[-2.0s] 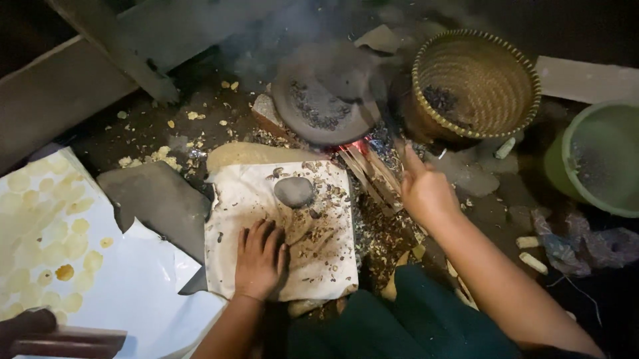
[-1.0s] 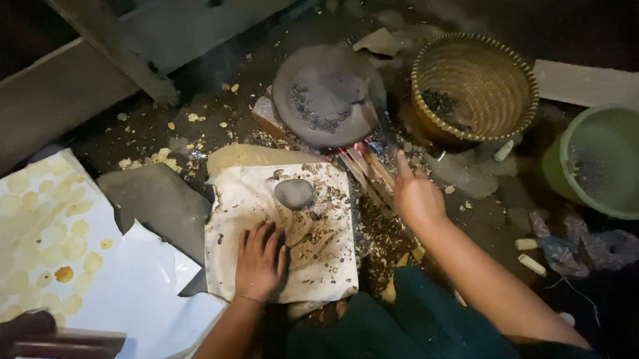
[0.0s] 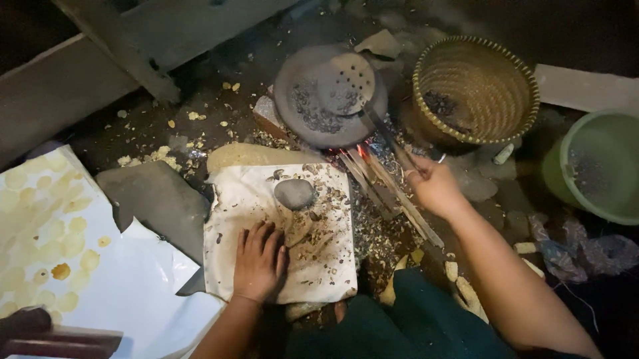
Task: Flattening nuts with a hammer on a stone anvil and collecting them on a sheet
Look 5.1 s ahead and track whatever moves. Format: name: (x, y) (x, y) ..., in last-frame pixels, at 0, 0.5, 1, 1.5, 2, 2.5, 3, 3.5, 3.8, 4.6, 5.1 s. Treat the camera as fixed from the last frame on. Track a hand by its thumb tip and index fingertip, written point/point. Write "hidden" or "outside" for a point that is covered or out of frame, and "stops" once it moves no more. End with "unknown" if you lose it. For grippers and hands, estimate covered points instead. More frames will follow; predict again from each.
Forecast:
metal slotted ladle: (348, 88) (344, 92) (316, 102) (314, 101) (323, 98) (321, 105) (318, 101) (252, 178) (312, 87) (299, 95) (299, 95)
round grey stone: (294, 193) (294, 193) (294, 193) (294, 193) (294, 193) (294, 193) (294, 193) (294, 193) (294, 193) (300, 222) (289, 222)
left hand: (285, 247)/(279, 229) (285, 247)/(278, 228) (285, 247)/(279, 228) (288, 245)/(282, 226) (236, 218)/(218, 200) (234, 214)/(216, 191) (287, 233)/(267, 209) (283, 231)/(242, 208) (269, 243)/(259, 231) (262, 247)/(260, 239) (265, 246)/(262, 238)
right hand: (413, 174)/(412, 160) (414, 171)/(412, 158) (407, 175)/(397, 159) (402, 174)/(403, 158) (407, 180)/(407, 162) (409, 183)/(409, 164) (410, 187)/(410, 165) (413, 233)/(403, 206) (375, 173)/(386, 157) (293, 242)/(291, 218) (279, 235)/(281, 214)

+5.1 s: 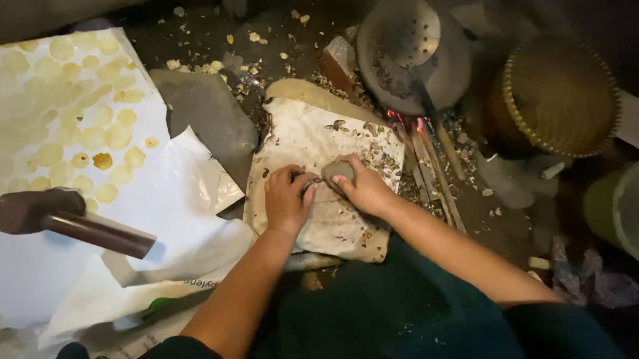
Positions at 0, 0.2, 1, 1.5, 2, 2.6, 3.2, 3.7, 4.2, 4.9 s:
round grey stone: (338, 175) (340, 177) (323, 178) (333, 172) (334, 179) (327, 165) (342, 171) (347, 171) (351, 169) (340, 176)
left hand: (316, 190)/(316, 181) (316, 187)/(315, 181) (304, 188)/(305, 178) (305, 181)/(303, 176) (311, 175)/(309, 170) (306, 184)/(308, 175) (317, 172)/(311, 167) (304, 184)/(305, 175) (329, 175)/(324, 166) (211, 207)/(207, 187)
right hand: (336, 182)/(341, 164) (336, 184)/(341, 167) (325, 190)/(325, 165) (331, 179)/(340, 165) (332, 187)/(341, 171) (327, 177)/(329, 154) (343, 185)/(348, 163) (343, 181)/(352, 162) (348, 180)/(356, 159) (342, 180)/(351, 160)

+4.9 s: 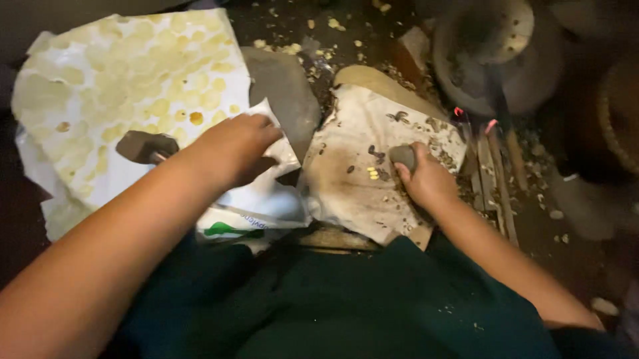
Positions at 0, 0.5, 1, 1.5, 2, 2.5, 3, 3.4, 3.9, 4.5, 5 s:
round grey stone: (402, 158) (409, 158) (409, 160) (399, 148) (404, 160) (420, 166) stops
small yellow nut kernels: (372, 174) (372, 174) (372, 174) (372, 174) (372, 174) (372, 174) (372, 174) (385, 171) (400, 169) (384, 157) (371, 149)
left hand: (275, 161)/(275, 143) (171, 236)/(171, 233) (304, 181)/(301, 181) (355, 176)/(357, 168) (362, 169)/(364, 164) (362, 160)/(366, 154) (355, 153)/(356, 159) (349, 164)/(350, 162) (381, 183)/(385, 174) (362, 177)/(362, 177) (358, 137)/(367, 137)
right hand: (401, 165)/(414, 146) (403, 165)/(419, 149) (405, 170)/(415, 153) (396, 158)/(402, 136) (389, 179)/(392, 163) (398, 157)/(399, 147) (384, 162)/(379, 157) (379, 163)/(372, 152) (440, 117)/(436, 109) (373, 179)/(374, 176) (392, 167)/(394, 165)

